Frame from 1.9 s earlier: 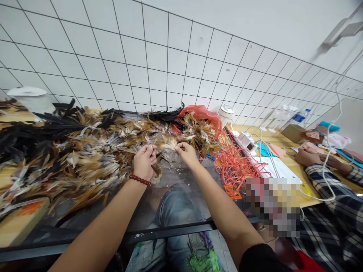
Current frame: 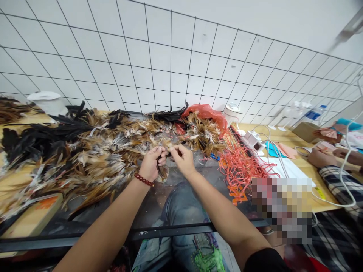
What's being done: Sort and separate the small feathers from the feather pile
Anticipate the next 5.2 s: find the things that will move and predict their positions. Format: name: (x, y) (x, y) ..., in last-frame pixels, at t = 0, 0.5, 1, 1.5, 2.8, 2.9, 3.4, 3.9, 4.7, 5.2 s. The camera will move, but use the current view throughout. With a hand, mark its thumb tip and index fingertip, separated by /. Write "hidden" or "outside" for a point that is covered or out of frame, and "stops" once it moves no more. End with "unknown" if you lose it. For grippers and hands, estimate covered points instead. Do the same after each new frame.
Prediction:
left hand: (165, 148)/(164, 151) (168, 149)/(169, 152) (175, 153)/(174, 158) (176, 155)/(176, 156) (170, 150)/(170, 149) (170, 150)/(170, 149) (175, 153)/(174, 157) (168, 148)/(167, 154) (173, 150)/(171, 156) (171, 150)/(172, 156)
right hand: (171, 150)/(170, 153) (177, 147)/(178, 150) (173, 147)/(173, 148) (173, 150)/(174, 153) (170, 153)/(169, 155) (170, 153)/(169, 155) (171, 150)/(170, 150) (180, 145)/(178, 147) (176, 152)/(172, 150) (177, 145)/(177, 146)

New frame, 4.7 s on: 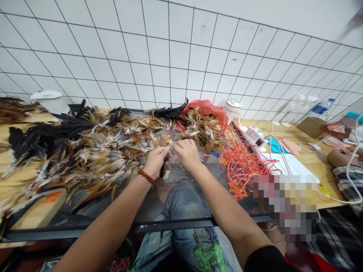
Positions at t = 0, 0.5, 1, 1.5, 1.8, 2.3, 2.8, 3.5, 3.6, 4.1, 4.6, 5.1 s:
small bunch of brown feathers: (165, 165) (166, 165) (166, 163) (167, 166) (165, 166) (164, 167) (166, 172) (170, 165) (171, 164) (167, 173) (167, 175) (169, 161)
blue thread snips: (215, 153) (215, 153) (215, 153) (215, 153) (214, 153) (213, 151) (190, 157) (188, 159) (189, 158) (196, 161) (206, 164) (206, 164)
left hand: (172, 146)/(170, 152) (171, 147)/(171, 152) (173, 147)/(172, 154) (175, 150)/(174, 155) (170, 147)/(170, 152) (171, 150)/(171, 154) (177, 156)/(176, 161) (178, 158)/(176, 166) (179, 158)/(176, 166) (180, 155)/(180, 160) (179, 155)/(177, 162) (177, 150)/(180, 152)
right hand: (175, 149)/(172, 146) (176, 141)/(176, 143) (171, 146)/(171, 145) (172, 144)/(173, 148) (214, 152)/(212, 153) (222, 157)/(220, 157) (193, 159)/(189, 156) (192, 161)/(187, 157) (193, 160)/(188, 157) (194, 156)/(189, 151) (182, 155)/(176, 148) (179, 148)/(180, 151)

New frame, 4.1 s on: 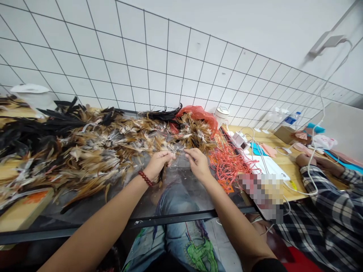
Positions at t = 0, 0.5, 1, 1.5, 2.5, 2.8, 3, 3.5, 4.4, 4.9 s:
small bunch of brown feathers: (163, 171) (162, 172) (165, 159) (158, 163) (162, 163) (161, 162) (163, 163) (166, 166) (165, 168) (163, 165)
blue thread snips: (191, 158) (200, 160) stops
left hand: (175, 154)/(175, 159) (174, 154)/(172, 161) (172, 149)/(175, 152) (164, 146)/(163, 150) (168, 148)/(167, 149) (167, 147)/(167, 149) (169, 150)/(170, 153) (176, 156)/(175, 161) (174, 155)/(174, 162) (172, 151)/(171, 154)
right hand: (187, 155)/(183, 151) (177, 154)/(171, 148) (175, 147)/(175, 151) (180, 150)/(179, 150) (172, 149)/(172, 155) (169, 151)/(169, 156) (174, 147)/(172, 145) (174, 148)/(174, 150) (175, 151)/(172, 150) (172, 151)/(172, 153)

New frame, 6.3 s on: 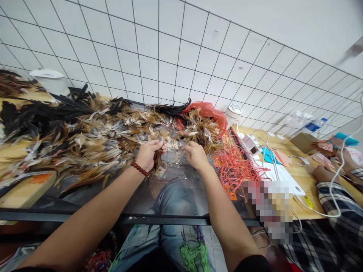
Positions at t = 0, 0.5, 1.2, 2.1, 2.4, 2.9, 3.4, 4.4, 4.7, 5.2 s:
small bunch of brown feathers: (158, 159) (163, 161) (164, 163) (164, 163) (163, 164) (163, 166) (190, 144) (160, 138) (166, 138) (176, 142)
left hand: (166, 143)/(164, 145) (170, 147)/(169, 147) (174, 151)/(172, 154) (174, 151)/(173, 154) (175, 153)/(172, 157) (176, 154)/(175, 157) (184, 171)/(186, 168) (169, 146)/(168, 147) (169, 145)/(166, 148) (175, 156)/(172, 161)
right hand: (187, 152)/(181, 150) (175, 153)/(170, 151) (189, 139)/(187, 144) (180, 143)/(178, 141) (174, 147)/(168, 147) (177, 148)/(173, 151) (200, 137)/(196, 138) (171, 154)/(166, 147) (172, 150)/(169, 144) (174, 151)/(176, 156)

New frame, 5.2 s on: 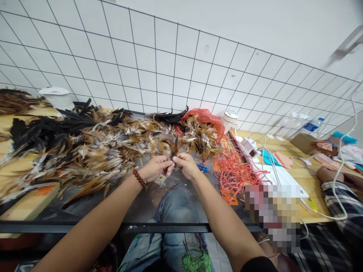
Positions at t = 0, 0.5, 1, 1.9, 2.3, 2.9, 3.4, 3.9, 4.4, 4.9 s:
left hand: (174, 162)/(171, 167) (172, 156)/(172, 160) (154, 144)/(155, 148) (154, 145)/(156, 148) (154, 146)/(156, 151) (154, 146)/(157, 150) (155, 147)/(158, 151) (156, 146)/(157, 148) (160, 147)/(161, 151) (158, 145)/(160, 148)
right hand: (173, 158)/(175, 163) (176, 151)/(175, 158) (173, 153)/(177, 153) (177, 146)/(178, 150) (170, 151)/(172, 157) (172, 151)/(171, 151) (174, 144)/(173, 146) (159, 141)/(160, 145) (166, 140)/(166, 141) (174, 154)/(176, 156)

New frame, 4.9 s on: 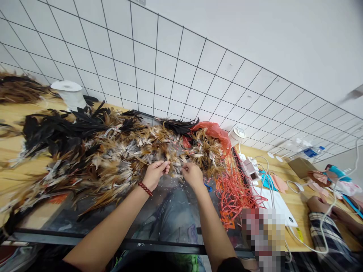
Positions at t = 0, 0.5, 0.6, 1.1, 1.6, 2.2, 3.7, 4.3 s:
left hand: (170, 162)/(170, 164) (168, 161)/(168, 163) (169, 162)/(169, 163) (170, 162)/(169, 164) (173, 165)/(171, 169) (168, 162)/(168, 166) (175, 166)/(172, 172) (173, 164)/(171, 171)
right hand: (182, 168)/(183, 170) (190, 164)/(190, 167) (191, 163)/(191, 166) (175, 159)/(176, 160) (171, 162)/(173, 165) (183, 161)/(181, 161) (173, 162)/(177, 167) (173, 164)/(172, 164)

